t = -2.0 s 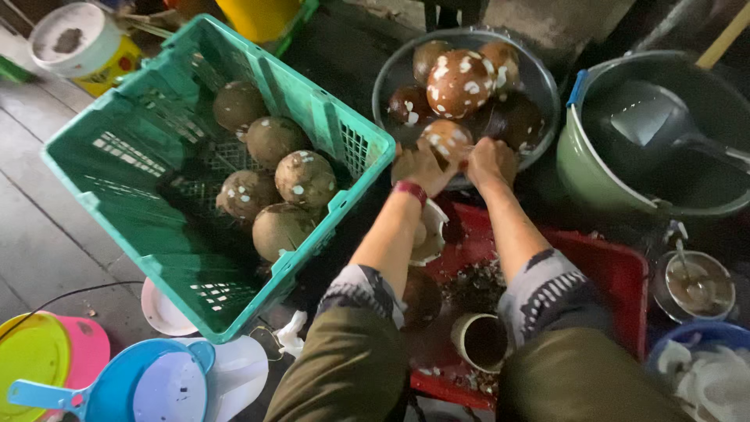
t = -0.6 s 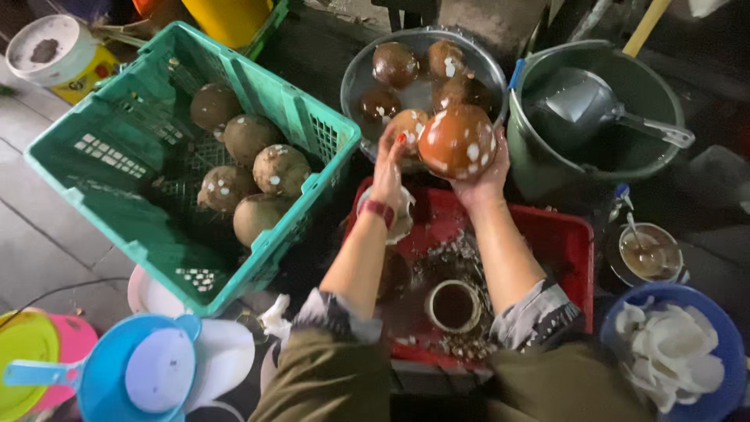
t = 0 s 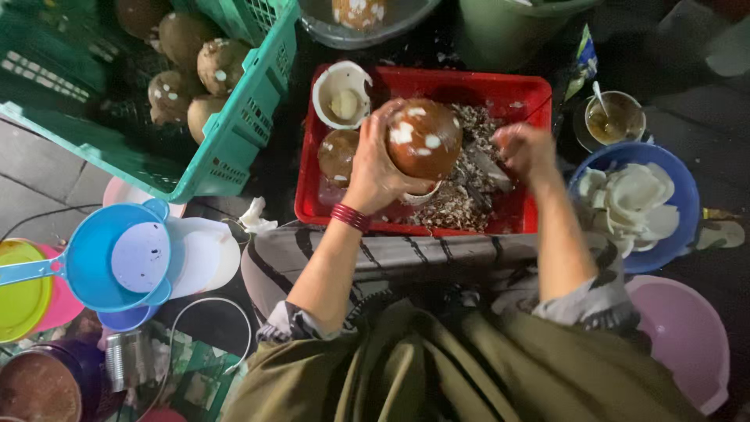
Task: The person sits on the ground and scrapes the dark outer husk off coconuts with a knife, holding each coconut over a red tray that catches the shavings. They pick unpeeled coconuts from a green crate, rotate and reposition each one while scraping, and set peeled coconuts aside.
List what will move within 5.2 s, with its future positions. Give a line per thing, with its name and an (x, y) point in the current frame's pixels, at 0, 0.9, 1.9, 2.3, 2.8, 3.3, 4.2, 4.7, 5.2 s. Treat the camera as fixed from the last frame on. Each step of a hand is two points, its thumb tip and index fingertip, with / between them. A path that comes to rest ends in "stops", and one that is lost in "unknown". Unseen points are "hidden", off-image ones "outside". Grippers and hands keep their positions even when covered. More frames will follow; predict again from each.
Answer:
brown coconut with white patches: (423, 138) (423, 157) (422, 159) (429, 150) (425, 147) (420, 155) (417, 150) (421, 143) (421, 150)
large broad-bladed knife: (483, 162) (462, 138) (460, 139) (468, 124) (436, 178) (434, 146) (431, 154) (434, 167) (432, 164)
left hand: (428, 184)/(397, 105) (428, 194)/(396, 128) (433, 202)/(395, 130) (434, 187)/(407, 117) (427, 178)/(405, 122) (442, 186)/(399, 128) (440, 174)/(394, 126) (429, 177)/(402, 117) (435, 189)/(408, 124)
right hand: (500, 127)/(490, 133) (469, 191)/(471, 162) (474, 157)/(479, 129) (463, 153)/(468, 118) (425, 193)/(447, 126) (424, 162)/(442, 125) (435, 162)/(452, 119) (423, 179)/(445, 121) (423, 170)/(445, 124)

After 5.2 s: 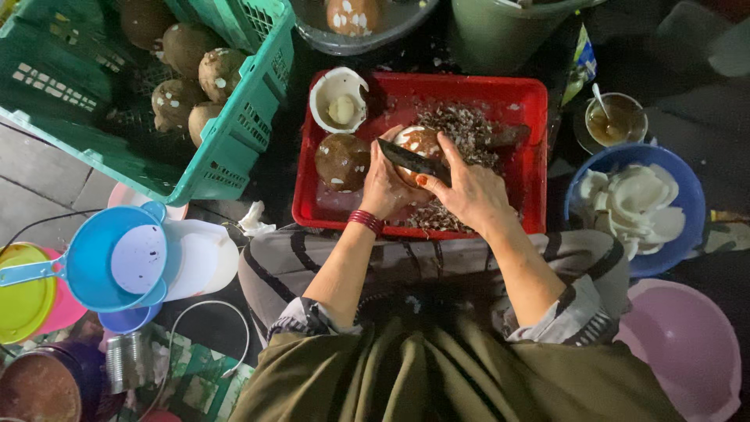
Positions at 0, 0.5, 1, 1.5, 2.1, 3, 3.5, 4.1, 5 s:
brown coconut with white patches: (418, 154) (415, 166) (421, 154) (421, 164) (420, 149) (416, 149) (411, 160) (402, 154) (409, 155)
large broad-bladed knife: (430, 168) (478, 193) (438, 177) (479, 198) (423, 179) (430, 180) (479, 194) (477, 153) (472, 146)
left hand: (433, 192)/(405, 128) (419, 177)/(399, 137) (429, 194)/(404, 126) (429, 201)/(405, 133) (434, 182)/(400, 124) (432, 192)/(400, 126) (418, 201)/(388, 132) (416, 188)/(376, 127) (422, 190)/(383, 132)
right hand: (421, 173)/(443, 128) (448, 139)/(450, 164) (422, 174)/(451, 127) (445, 139)/(442, 149) (421, 178)/(456, 134) (422, 164)/(458, 119) (464, 130)/(458, 157) (477, 154)/(470, 146) (475, 183)/(483, 153)

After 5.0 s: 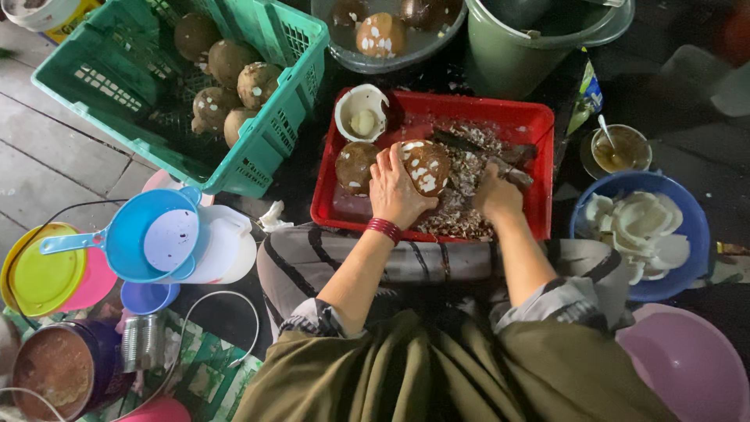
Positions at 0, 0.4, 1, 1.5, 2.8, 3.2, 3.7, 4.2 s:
brown coconut with white patches: (422, 168) (413, 170) (433, 173) stops
small narrow peeling knife: hidden hidden (456, 159) (457, 146) (457, 156) (458, 152) (439, 158) (431, 150)
left hand: (432, 202)/(399, 145) (427, 201)/(398, 144) (440, 208)/(421, 144) (442, 211)/(421, 145) (446, 209)/(429, 151) (441, 209)/(420, 141) (441, 204)/(417, 143) (436, 208)/(418, 148)
right hand: (484, 201)/(492, 174) (464, 175)/(469, 160) (463, 163)/(455, 156) (458, 163)/(451, 152) (451, 164)/(453, 155) (460, 158)/(452, 158) (448, 171)/(448, 161) (439, 171)/(436, 154)

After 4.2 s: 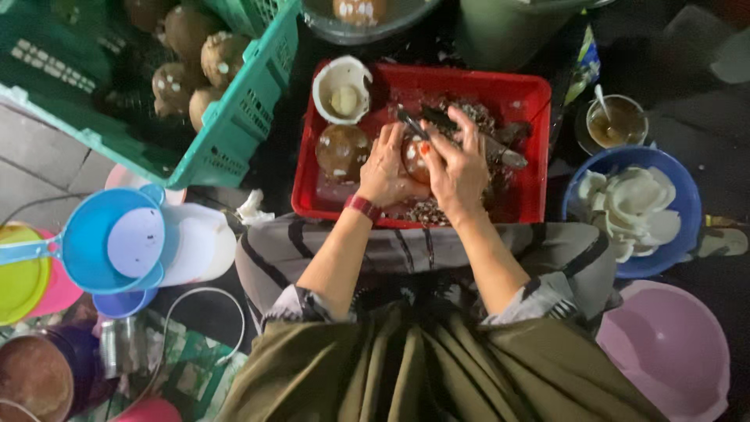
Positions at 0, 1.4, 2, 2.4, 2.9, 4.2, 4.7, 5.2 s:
small narrow peeling knife: (420, 130) (410, 132) (433, 129) (442, 132) (428, 134) hidden (398, 156) (439, 140)
left hand: (425, 191)/(405, 127) (424, 186)/(407, 130) (424, 188)/(410, 121) (419, 195)/(416, 141) (416, 195)/(416, 133) (413, 171)/(398, 119) (428, 173)/(414, 120) (419, 201)/(407, 130)
right hand: (427, 153)/(425, 134) (429, 152)/(430, 144) (438, 144)/(434, 144) (436, 151)/(433, 149) (430, 155)/(431, 148) (429, 158)/(426, 147) (429, 159)/(430, 145) (439, 157)/(434, 151)

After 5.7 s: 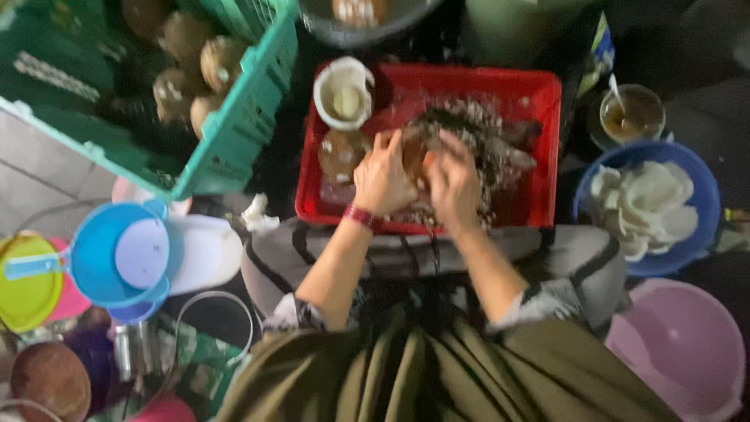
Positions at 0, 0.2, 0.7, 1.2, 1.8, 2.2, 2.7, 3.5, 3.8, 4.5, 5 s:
small narrow peeling knife: (428, 143) (421, 146) (435, 135) (432, 130) (452, 134) (402, 164) (438, 141) (450, 134) (445, 132) (434, 146) (436, 136)
left hand: (422, 183)/(406, 131) (427, 191)/(415, 135) (423, 197)/(405, 134) (417, 203)/(406, 136) (440, 195)/(407, 130) (431, 172)/(417, 128) (422, 207)/(412, 144) (430, 202)/(416, 131) stops
right hand: (433, 164)/(429, 157) (436, 161)/(434, 158) (434, 155)/(426, 155) (438, 150)/(432, 150) (449, 145)/(439, 144) (430, 168)/(433, 153) (432, 159)/(427, 150) (447, 152)/(442, 151) (441, 154)/(434, 150) (440, 150)/(438, 138) (435, 152)/(435, 146)

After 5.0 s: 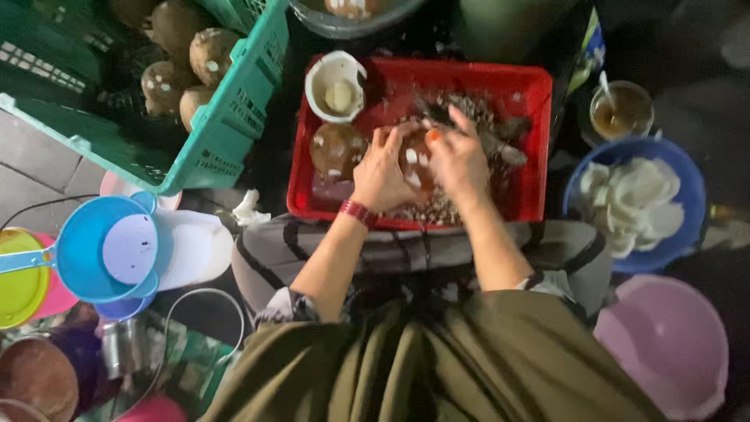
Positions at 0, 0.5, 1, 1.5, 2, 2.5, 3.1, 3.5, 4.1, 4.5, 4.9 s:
small narrow peeling knife: (429, 127) (429, 125) (430, 124) (457, 120) (438, 121) (454, 119) (438, 124) (438, 115) (439, 110) (438, 137) (398, 150)
left hand: (423, 192)/(410, 131) (430, 199)/(428, 133) (424, 200)/(407, 132) (419, 195)/(406, 122) (428, 192)/(416, 128) (402, 185)/(402, 111) (430, 195)/(399, 127) (430, 191)/(408, 134) (433, 194)/(405, 139) (434, 195)/(404, 123) (438, 173)/(430, 134)
right hand: (428, 142)/(428, 136) (448, 140)/(439, 148) (428, 136)/(433, 133) (458, 130)/(445, 131) (434, 139)/(436, 135) (450, 135)/(441, 130) (443, 143)/(432, 140) (439, 139)/(427, 132) (440, 134)/(438, 126) (438, 144)/(438, 136) (432, 152)/(435, 141)

